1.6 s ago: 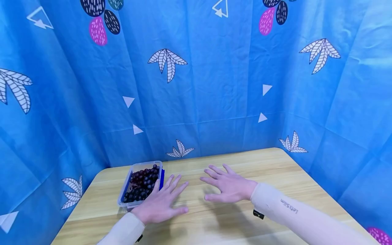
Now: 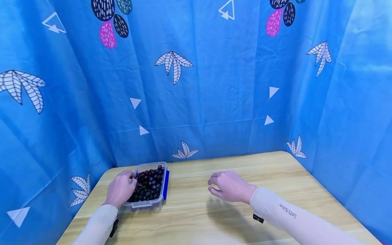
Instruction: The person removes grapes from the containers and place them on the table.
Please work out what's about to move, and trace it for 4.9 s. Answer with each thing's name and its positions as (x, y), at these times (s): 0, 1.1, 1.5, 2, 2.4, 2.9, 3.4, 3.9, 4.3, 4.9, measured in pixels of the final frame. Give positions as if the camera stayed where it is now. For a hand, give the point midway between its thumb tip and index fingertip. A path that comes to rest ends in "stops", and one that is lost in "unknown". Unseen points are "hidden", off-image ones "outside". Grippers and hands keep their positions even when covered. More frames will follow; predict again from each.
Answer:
clear plastic container with blue clips: (148, 186) (148, 186) (148, 187) (148, 187) (148, 187) (148, 187) (152, 189) (155, 190) (156, 190) (161, 192)
bunch of black grapes: (145, 194) (145, 194) (145, 194) (145, 194) (145, 194) (146, 195) (150, 197) (153, 199) (154, 199) (159, 202)
bunch of dark purple grapes: (156, 179) (156, 179) (156, 179) (156, 179) (156, 179) (157, 179) (161, 180) (163, 182) (164, 182) (169, 183)
left hand: (132, 179) (128, 181) (128, 181) (129, 182) (128, 181) (129, 183) (133, 184) (135, 185) (137, 185) (140, 187)
right hand: (206, 188) (178, 182) (166, 176) (157, 177) (157, 177) (157, 179) (162, 180) (164, 182) (166, 182) (170, 183)

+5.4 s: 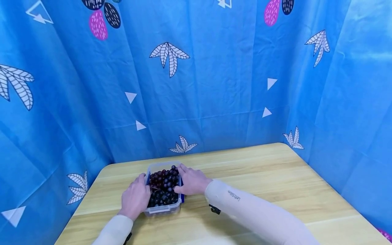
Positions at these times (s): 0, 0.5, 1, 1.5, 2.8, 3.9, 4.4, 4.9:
clear plastic container with blue clips: (164, 189) (167, 190) (172, 192) (175, 193) stops
bunch of black grapes: (163, 197) (166, 199) (170, 201) (174, 203) (176, 203) stops
bunch of dark purple grapes: (172, 179) (175, 180) (178, 183) (182, 183) (184, 175) stops
left hand: (142, 181) (146, 181) (151, 184) (154, 185) (158, 179) stops
right hand: (173, 179) (176, 179) (181, 182) (184, 182) (188, 181) (175, 190) (174, 200) (165, 204)

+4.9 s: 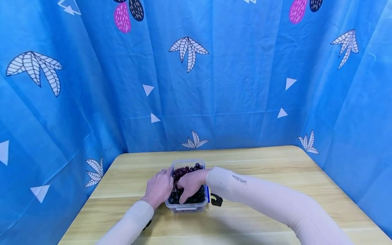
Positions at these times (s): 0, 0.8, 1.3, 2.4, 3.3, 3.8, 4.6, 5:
bunch of black grapes: (189, 197) (190, 197) (189, 197) (190, 197) (190, 195) (191, 192) (191, 185) (193, 181)
right hand: (176, 197) (176, 199) (176, 200) (174, 197) (176, 191) (180, 188) (182, 176) (186, 170)

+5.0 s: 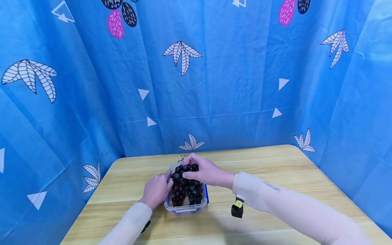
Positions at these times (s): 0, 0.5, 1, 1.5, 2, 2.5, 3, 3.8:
bunch of black grapes: (189, 182) (203, 177) (215, 181) stops
right hand: (182, 171) (198, 165) (210, 170) (213, 175) (214, 170) stops

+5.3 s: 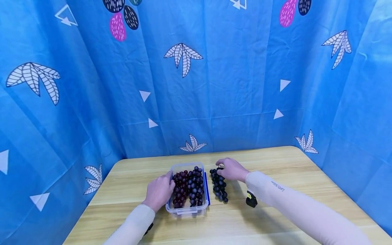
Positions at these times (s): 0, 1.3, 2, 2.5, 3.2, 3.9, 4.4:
right hand: (214, 169) (184, 171) (187, 174) (186, 174) (185, 174) (184, 174) (182, 176)

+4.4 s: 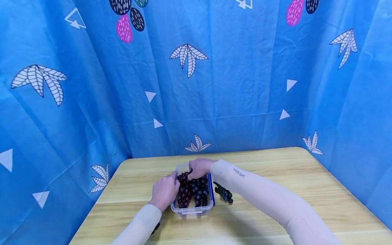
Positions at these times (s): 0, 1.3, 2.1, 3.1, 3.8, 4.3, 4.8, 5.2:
bunch of dark purple grapes: (200, 189) (200, 189) (200, 189) (199, 186) (203, 180) (213, 174) (224, 174) (237, 179)
right hand: (188, 177) (188, 184) (188, 182) (188, 179) (192, 171) (201, 165) (213, 167) (227, 171)

